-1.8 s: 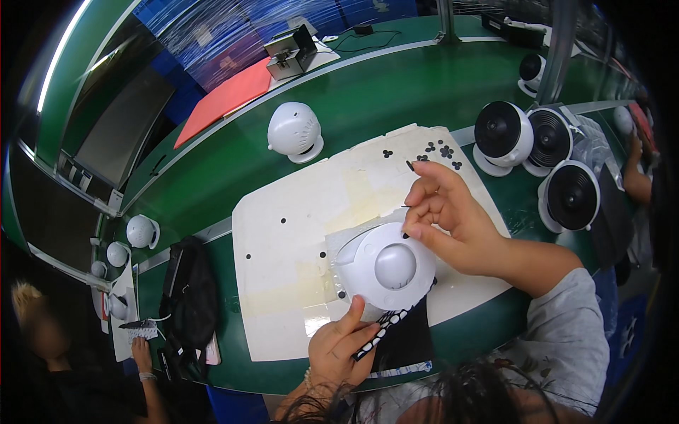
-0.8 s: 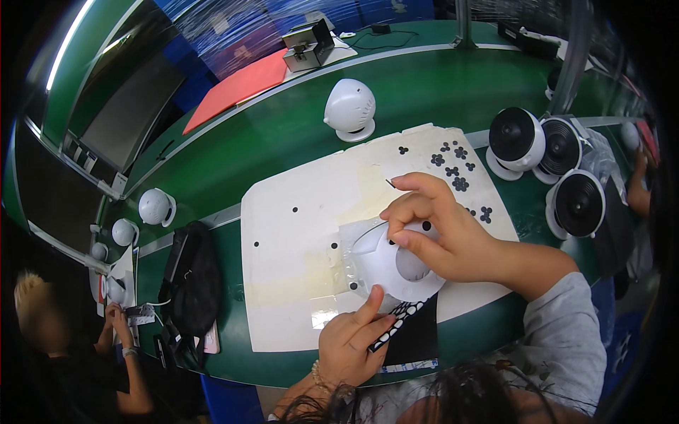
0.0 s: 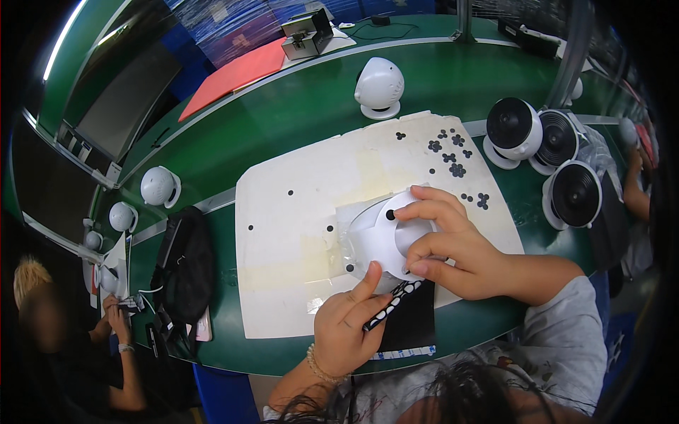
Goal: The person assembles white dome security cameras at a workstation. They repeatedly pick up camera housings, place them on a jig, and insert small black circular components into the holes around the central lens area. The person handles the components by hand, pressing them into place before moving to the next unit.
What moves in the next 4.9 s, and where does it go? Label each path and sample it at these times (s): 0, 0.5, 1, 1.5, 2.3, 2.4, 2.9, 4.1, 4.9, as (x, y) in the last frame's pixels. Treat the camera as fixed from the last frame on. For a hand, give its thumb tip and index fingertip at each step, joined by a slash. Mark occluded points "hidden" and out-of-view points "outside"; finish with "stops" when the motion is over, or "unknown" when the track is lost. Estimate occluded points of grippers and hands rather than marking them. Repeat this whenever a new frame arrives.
white dome camera housing: (393, 240) (394, 237) (401, 236) (409, 229) (386, 234) (390, 233) (420, 228) (439, 215) (450, 217)
white dome camera housing: (379, 87) (379, 87) (379, 87) (429, 72) (267, 229) stops
right hand: (418, 270)/(417, 265) (417, 269)/(417, 265) (425, 287)/(416, 262) (402, 90)/(442, 56) (324, 193)/(302, 159) (375, 166)/(362, 134) (419, 298)/(420, 294) (449, 260)/(447, 251) (440, 251)/(420, 232)

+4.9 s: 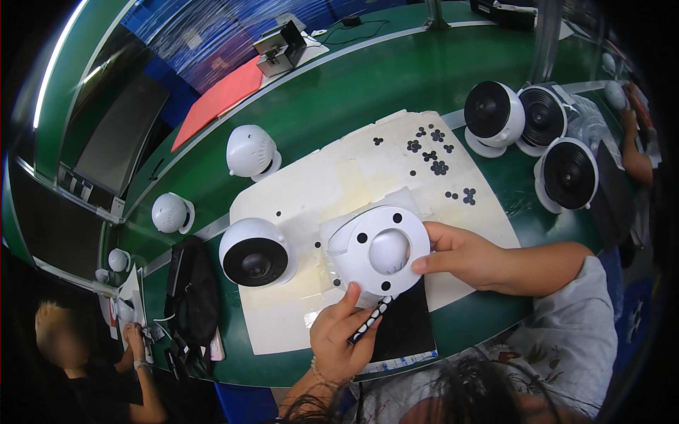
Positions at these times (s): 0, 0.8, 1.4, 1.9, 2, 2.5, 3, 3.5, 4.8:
white dome camera housing: (380, 252) (356, 83) (395, 71) stops
white dome camera housing: (251, 152) (251, 152) (286, 145) (356, 259) stops
black sheet of adhesive pads: (401, 326) (392, 311) (396, 320) (388, 323) (384, 324) (378, 330) (376, 339) (370, 347) (396, 329)
left hand: (371, 318)/(365, 311) (381, 318)/(373, 297) (379, 331)/(381, 311) (365, 325)/(352, 313) (355, 324)/(339, 311) (345, 318)/(333, 320) (355, 324)/(342, 320) (362, 327)/(353, 320) (368, 335)/(372, 315)
right hand: (412, 263)/(394, 243) (373, 123)/(370, 120) (303, 135)/(305, 123) (409, 236)/(404, 205) (422, 275)/(413, 234) (416, 297)/(408, 290) (402, 312)/(377, 308) (399, 332)/(372, 346) (368, 246)/(338, 196)

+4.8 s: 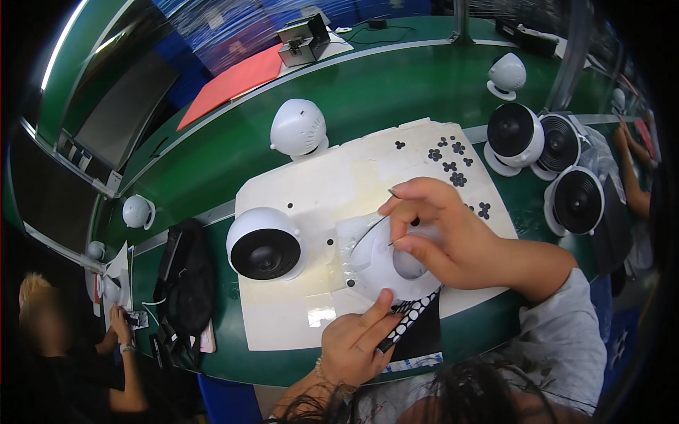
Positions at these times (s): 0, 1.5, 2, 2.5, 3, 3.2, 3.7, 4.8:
white dome camera housing: (395, 260) (402, 260) (408, 255) (413, 255) (416, 254) (416, 254) (403, 209) (466, 89)
white dome camera housing: (298, 128) (298, 128) (298, 128) (298, 128) (298, 128) (298, 128) (298, 128) (461, 91)
left hand: (384, 336)/(394, 315) (388, 322)/(394, 310) (394, 320)/(394, 311) (391, 319)/(392, 310) (390, 321)/(393, 310) (391, 320)/(392, 310) (392, 329)/(395, 316) (401, 322)/(402, 310)
right hand: (407, 243)/(394, 188) (429, 293)/(423, 284) (424, 328)/(419, 323) (451, 259)/(450, 254) (450, 261)/(447, 253) (457, 269)/(453, 249) (429, 193)/(418, 189) (448, 117)/(453, 110)

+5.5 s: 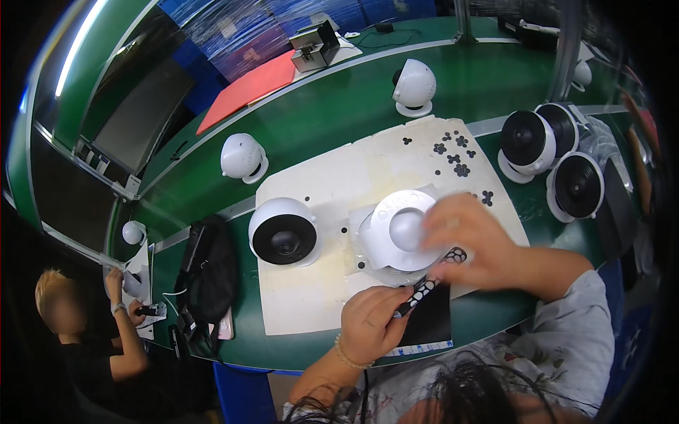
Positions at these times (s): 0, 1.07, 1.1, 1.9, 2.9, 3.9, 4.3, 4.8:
left hand: (402, 309)/(408, 290) (404, 304)/(396, 294) (405, 304)/(396, 294) (400, 298)/(390, 290) (401, 301)/(393, 292) (402, 297)/(397, 286) (399, 295)/(395, 282) (399, 293)/(393, 281)
right hand: (433, 270)/(427, 244) (432, 306)/(421, 299) (431, 302)/(420, 292) (427, 306)/(408, 294) (431, 201)/(420, 149) (402, 217)/(383, 170) (404, 215)/(389, 168) (406, 213)/(388, 174)

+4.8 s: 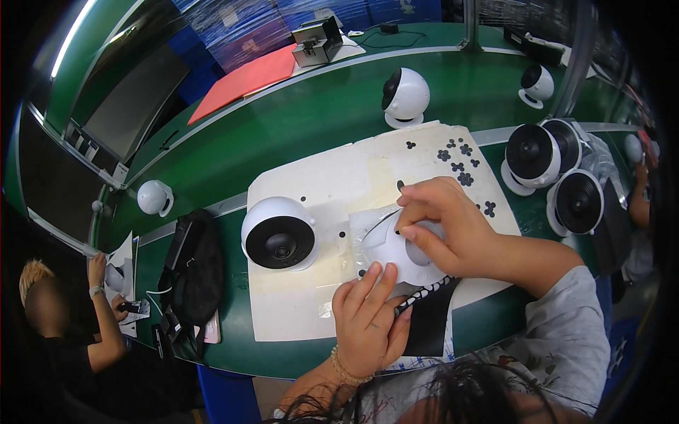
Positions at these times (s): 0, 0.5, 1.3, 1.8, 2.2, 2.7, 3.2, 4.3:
white dome camera housing: (405, 96) (405, 96) (405, 96) (405, 96) (405, 96) (483, 85) (337, 138) (328, 179)
black sheet of adhesive pads: (426, 319) (427, 319) (426, 317) (428, 319) (427, 318) (428, 313) (430, 303) (428, 321)
right hand: (415, 230)/(403, 189) (410, 231)/(404, 170) (434, 242)/(422, 229) (430, 274)/(431, 269) (444, 267)/(433, 242) (479, 70)/(509, 69) (346, 131)/(352, 102) (446, 307)/(442, 306)

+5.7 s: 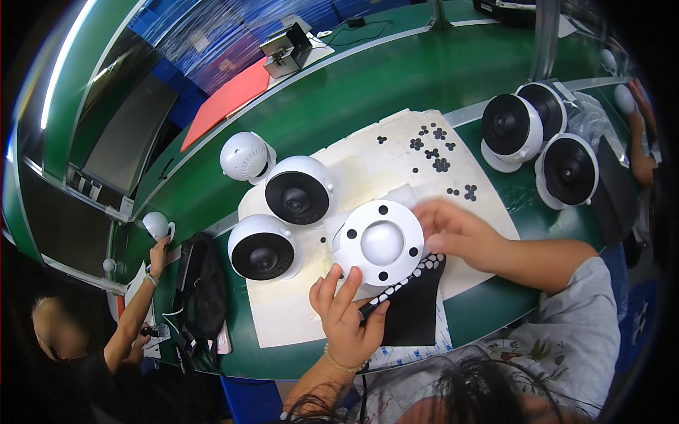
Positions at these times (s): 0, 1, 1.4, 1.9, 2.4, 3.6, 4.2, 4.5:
white dome camera housing: (378, 244) (368, 75) stops
white dome camera housing: (299, 191) (299, 191) (300, 165) (380, 243) stops
black sheet of adhesive pads: (411, 310) (406, 308) (409, 312) (419, 324) (394, 314) (393, 312) (394, 324) (391, 318)
left hand: (383, 302)/(371, 295) (390, 286)/(387, 269) (392, 293)/(394, 276) (400, 318)/(408, 302) (361, 309)/(350, 296) (365, 301)/(357, 302) (371, 303)/(360, 305) (375, 304)/(362, 308)
right hand: (424, 247)/(411, 235) (366, 142)/(365, 129) (316, 143)/(317, 121) (418, 215)/(415, 209) (401, 200)/(396, 173) (411, 286)/(387, 245) (413, 304)/(384, 308) (418, 285)/(399, 272)

